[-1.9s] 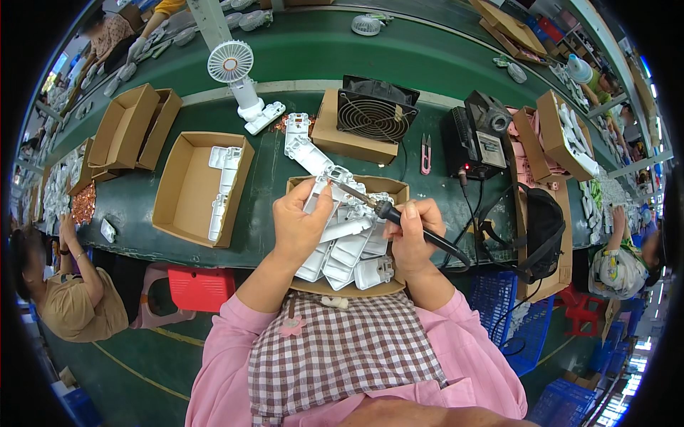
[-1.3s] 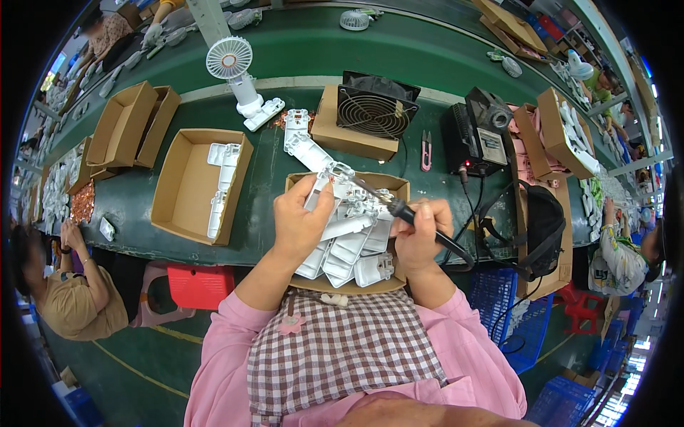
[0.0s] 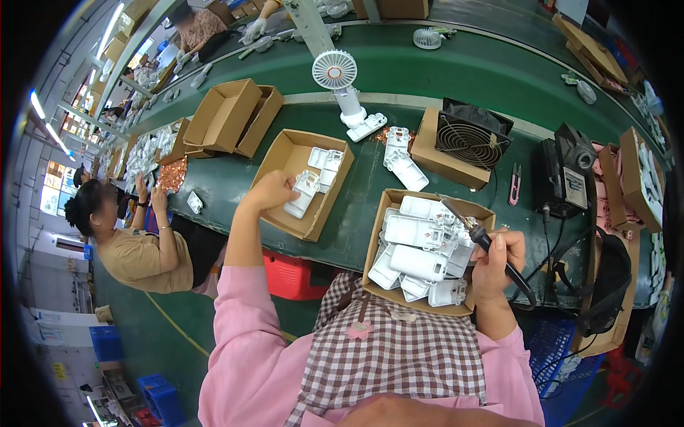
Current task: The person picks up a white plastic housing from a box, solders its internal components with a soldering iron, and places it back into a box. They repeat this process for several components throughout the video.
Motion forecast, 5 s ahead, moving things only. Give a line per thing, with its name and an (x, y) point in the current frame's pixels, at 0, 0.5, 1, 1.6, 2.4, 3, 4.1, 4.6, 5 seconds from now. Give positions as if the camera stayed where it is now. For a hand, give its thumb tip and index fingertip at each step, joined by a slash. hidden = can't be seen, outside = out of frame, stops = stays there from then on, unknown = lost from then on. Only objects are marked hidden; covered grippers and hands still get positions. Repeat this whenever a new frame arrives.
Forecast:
stack of white plastic housings: (306, 190) (326, 170) (329, 172) (411, 184) (418, 198) (417, 196) (420, 200) (425, 202) (421, 198)
left hand: (298, 199)/(291, 193) (323, 181)/(324, 167) (320, 183)/(320, 164) (416, 199)/(402, 175) (429, 208)/(416, 184) (427, 210)/(414, 184) (432, 215)/(421, 186) (419, 211)/(423, 187) (414, 206)/(416, 184)
right hand: (499, 239)/(494, 240) (497, 239)/(492, 241) (500, 242)/(494, 246) (507, 247)/(505, 244) (481, 234)/(485, 241) (479, 233)/(483, 240) (484, 236)/(486, 243) (500, 256)/(502, 248) (481, 240)/(483, 246)

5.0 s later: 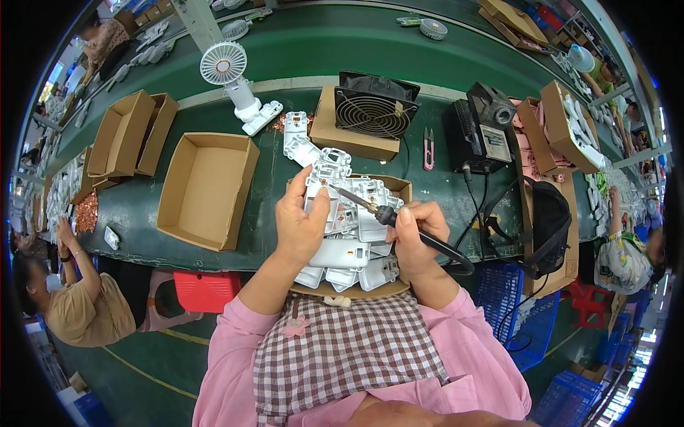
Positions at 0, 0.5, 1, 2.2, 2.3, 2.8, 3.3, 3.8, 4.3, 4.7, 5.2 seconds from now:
black soldering iron: (393, 219) (392, 218) (394, 216) (407, 219) (407, 220) (397, 219) (394, 217) (396, 216) (396, 213) (413, 212) (419, 206)
stack of white plastic housings: (326, 184) (327, 184) (329, 185) (295, 176) (298, 178) (324, 193) (324, 190) (324, 191) (323, 193) (328, 199) hidden
left hand: (322, 191)/(321, 168) (326, 194)/(319, 170) (328, 195)/(323, 172) (299, 184)/(292, 166) (303, 183)/(303, 168) (329, 192)/(332, 185) (329, 191)/(331, 181) (328, 194)/(329, 186) (332, 195)/(329, 183) (334, 206)/(319, 181) (295, 238)/(280, 209)
right hand: (402, 214)/(405, 218) (399, 213)/(402, 219) (402, 211)/(404, 218) (418, 215)/(419, 219) (418, 217)/(420, 220) (404, 214)/(407, 220) (402, 211)/(405, 218) (403, 211)/(406, 218) (404, 205)/(407, 216) (426, 202)/(425, 215) (430, 196)/(427, 206)

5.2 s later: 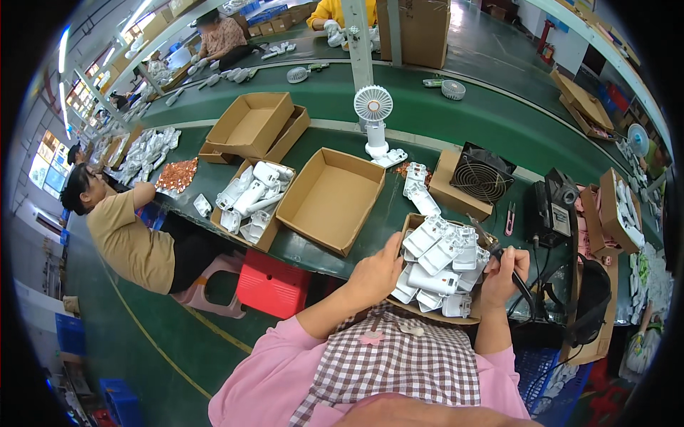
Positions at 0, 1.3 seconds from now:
black soldering iron: (500, 256) (588, 251)
cardboard box of white housings: (441, 269) (482, 112)
left hand: (400, 261)/(395, 235) (403, 98)/(399, 110)
right hand: (510, 249)/(506, 258) (591, 252)/(590, 255)

